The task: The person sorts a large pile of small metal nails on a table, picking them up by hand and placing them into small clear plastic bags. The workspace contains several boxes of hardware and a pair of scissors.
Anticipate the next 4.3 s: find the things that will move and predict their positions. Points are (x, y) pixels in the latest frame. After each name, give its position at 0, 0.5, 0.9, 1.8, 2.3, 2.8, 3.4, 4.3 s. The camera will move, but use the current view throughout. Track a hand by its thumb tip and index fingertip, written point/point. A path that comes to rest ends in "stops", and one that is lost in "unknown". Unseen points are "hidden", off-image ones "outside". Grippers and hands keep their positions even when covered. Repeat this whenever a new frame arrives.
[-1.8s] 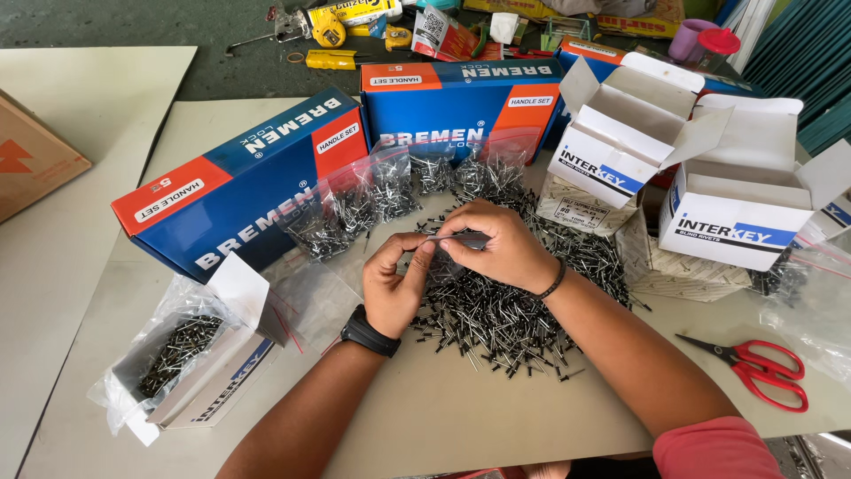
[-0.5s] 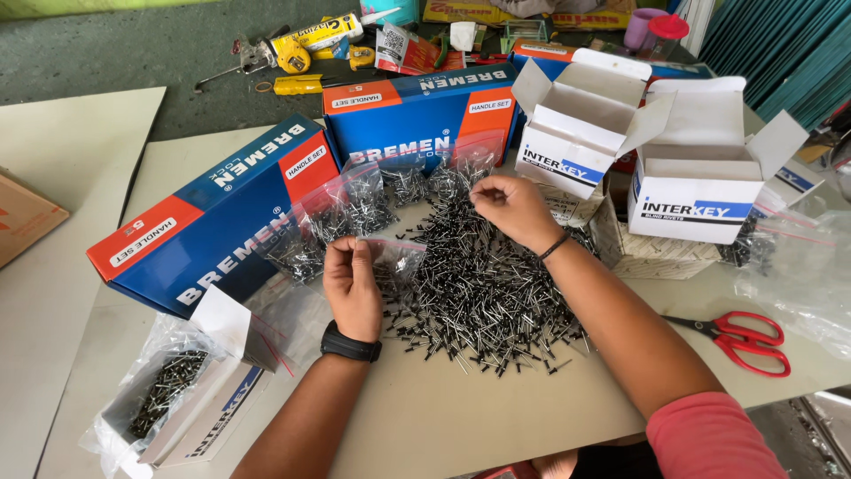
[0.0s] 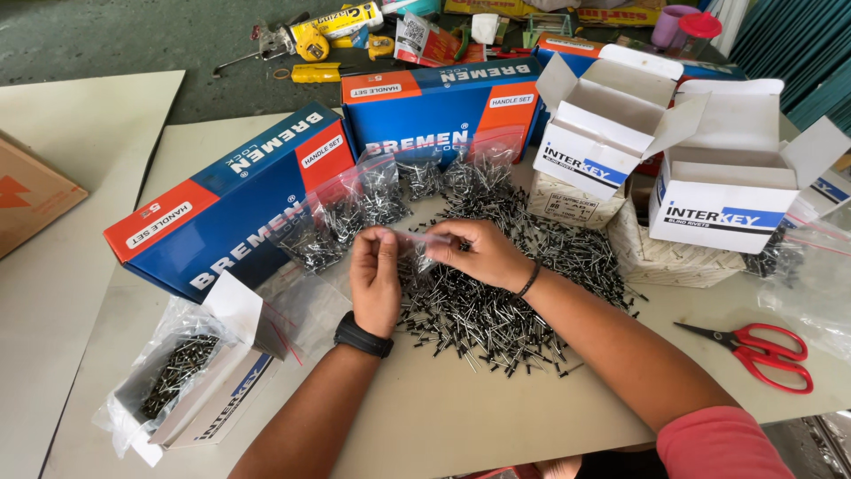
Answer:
small clear zip bag of nails: (416, 255) (421, 254) (427, 256) (425, 241) (446, 230) (433, 231) (435, 229) (423, 232)
left hand: (388, 234)/(394, 236) (401, 231)/(400, 231) (405, 238)/(407, 254) (430, 247)/(418, 242) (447, 267)/(413, 220) (417, 244)/(389, 213) (430, 247)/(415, 228) (411, 234)/(400, 226)
right hand: (430, 255)/(421, 241) (418, 278)/(411, 244) (422, 279)/(417, 259) (439, 233)/(422, 226) (474, 195)/(443, 209) (459, 207)/(451, 208) (466, 200)/(452, 202) (455, 215)/(444, 212)

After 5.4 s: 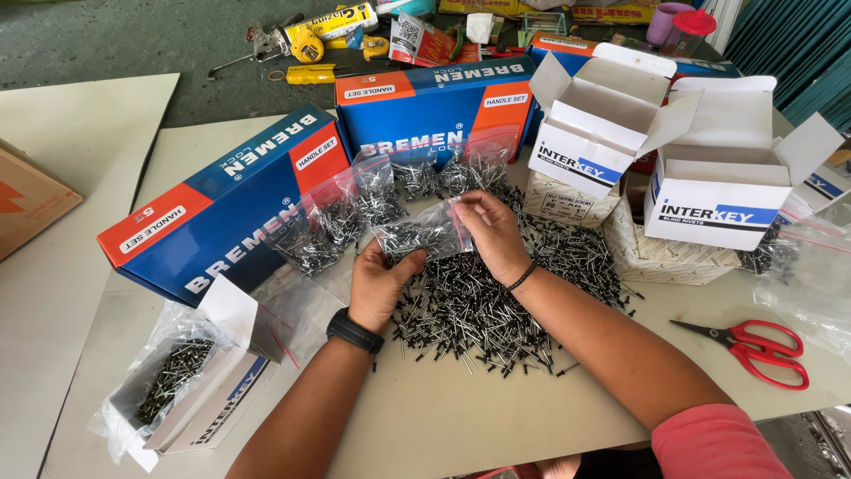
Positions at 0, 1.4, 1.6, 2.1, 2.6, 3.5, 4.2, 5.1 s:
small clear zip bag of nails: (423, 234) (408, 217) (447, 209) (463, 203) (545, 292) (575, 288) stops
left hand: (426, 253)/(412, 238) (412, 240)/(400, 226) (425, 250)/(399, 222) (350, 223)/(353, 205) (460, 312)/(416, 264) (345, 281)/(339, 253) (370, 306)/(347, 282) (491, 295)/(464, 244)
right hand: (458, 207)/(451, 207) (443, 220)/(437, 217) (459, 188)/(455, 182) (489, 180)/(480, 178) (569, 274)/(563, 268) (605, 266)/(600, 264) stops

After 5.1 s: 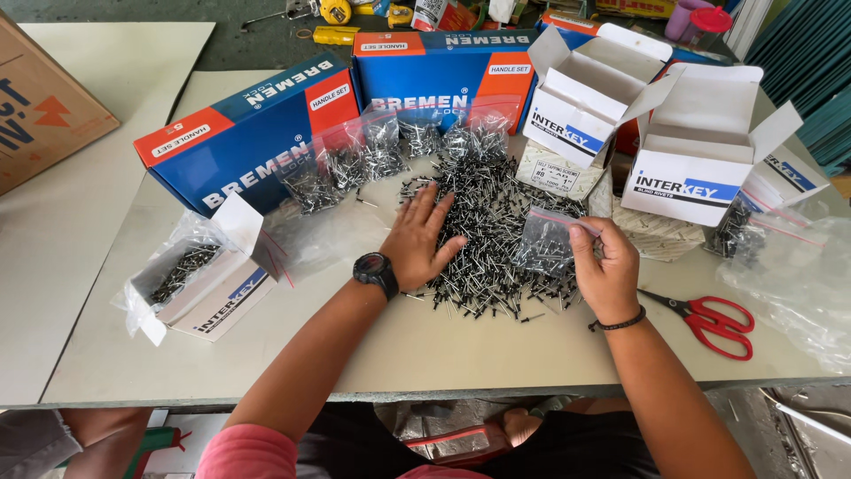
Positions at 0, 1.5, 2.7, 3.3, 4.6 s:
small clear zip bag of nails: (548, 243) (549, 244) (392, 138) (349, 169) (349, 169)
left hand: (469, 238)/(453, 195) (442, 197)/(422, 174) (380, 227)/(381, 206) (382, 230)/(377, 211) (362, 208)/(367, 196)
right hand: (579, 225)/(574, 224) (580, 226)/(574, 226) (404, 106)/(398, 109) (415, 188)/(411, 181) (491, 200)/(491, 199)

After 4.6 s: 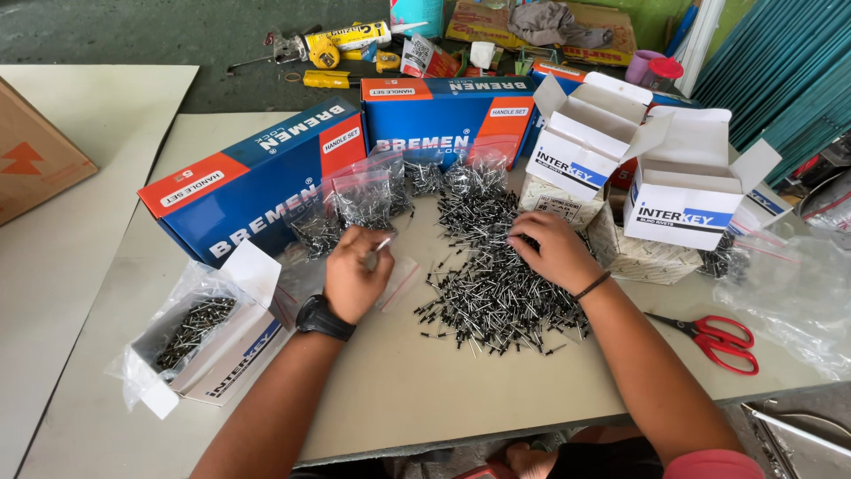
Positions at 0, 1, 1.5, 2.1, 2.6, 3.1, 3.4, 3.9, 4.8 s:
small clear zip bag of nails: (423, 173) (423, 173) (423, 173) (423, 173) (423, 173) (423, 173) (422, 177) (448, 153) (419, 170)
empty clear zip bag: (391, 279) (397, 263) stops
left hand: (384, 250)/(390, 238) (381, 246)/(373, 235) (417, 286)/(412, 257) (417, 286)/(409, 259) (416, 286)/(411, 258) (417, 286)/(419, 266) (416, 284)/(418, 264) (416, 285)/(419, 264) (409, 276)/(404, 244)
right hand: (511, 237)/(509, 235) (457, 227)/(459, 228) (446, 208)/(444, 197) (448, 192)/(445, 191) (442, 191)/(444, 184) (443, 171)/(446, 167) (422, 197)/(439, 171) (450, 167)/(460, 151) (441, 232)/(444, 229)

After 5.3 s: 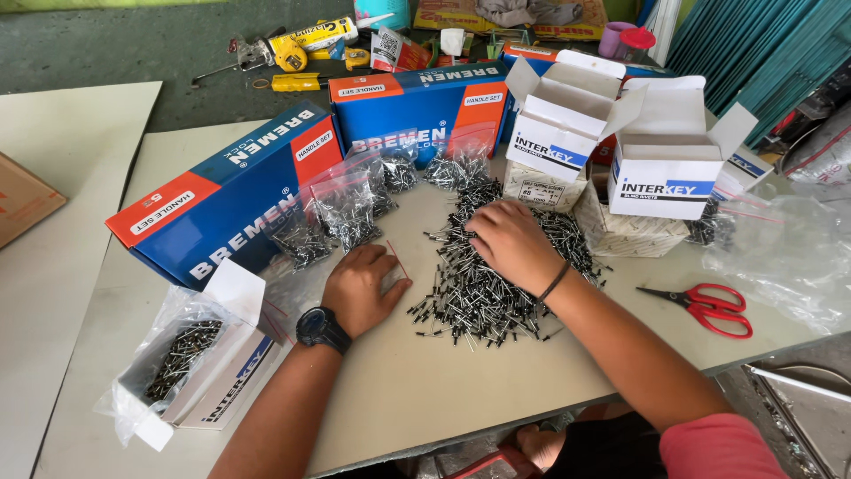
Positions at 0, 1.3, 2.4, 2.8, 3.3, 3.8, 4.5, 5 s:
empty clear zip bag: (386, 263) (386, 263) (375, 259) (451, 245) (446, 244) (441, 246) (420, 243) (426, 232)
left hand: (406, 282)/(397, 262) (399, 282)/(394, 278) (401, 283)/(394, 282) (440, 237)/(440, 237) (440, 242)/(435, 244) (432, 247)/(433, 245) (466, 264)/(452, 258) (454, 257)/(452, 265)
right hand: (470, 240)/(470, 234) (430, 292)/(425, 287) (476, 240)/(472, 233) (474, 244)/(470, 218) (473, 242)/(465, 233) (472, 250)/(463, 240) (465, 252)/(465, 251) (458, 264)/(467, 261)

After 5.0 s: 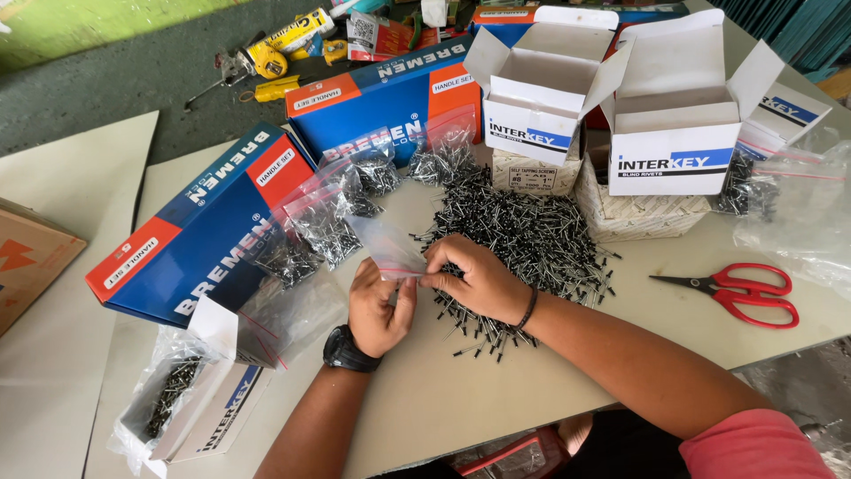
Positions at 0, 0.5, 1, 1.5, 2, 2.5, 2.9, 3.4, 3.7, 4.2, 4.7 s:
empty clear zip bag: (388, 247) (391, 268) (401, 257) (417, 285) (409, 282) (379, 260) (384, 263) (395, 270) (402, 274) stops
pinch of small metal nails: hidden hidden hidden hidden hidden (478, 253) (482, 217) (483, 220) (477, 242) (481, 212) (430, 243)
left hand: (411, 277)/(414, 283) (415, 285)/(402, 311) (448, 304)/(446, 295) (429, 283)/(416, 249) (420, 279)/(410, 256) (397, 268)/(375, 236) (403, 272)/(387, 244) (421, 285)/(403, 250) (420, 289)/(405, 251) (421, 287)/(404, 255) (426, 294)/(407, 258)
right hand: (424, 279)/(433, 274) (433, 268)/(418, 272) (427, 267)/(428, 249) (414, 294)/(420, 272) (424, 281)/(417, 275) (476, 254)/(481, 253) (475, 219)/(475, 215) (471, 223)/(465, 214) (475, 242)/(476, 237) (476, 214)/(474, 207) (432, 242)/(426, 235)

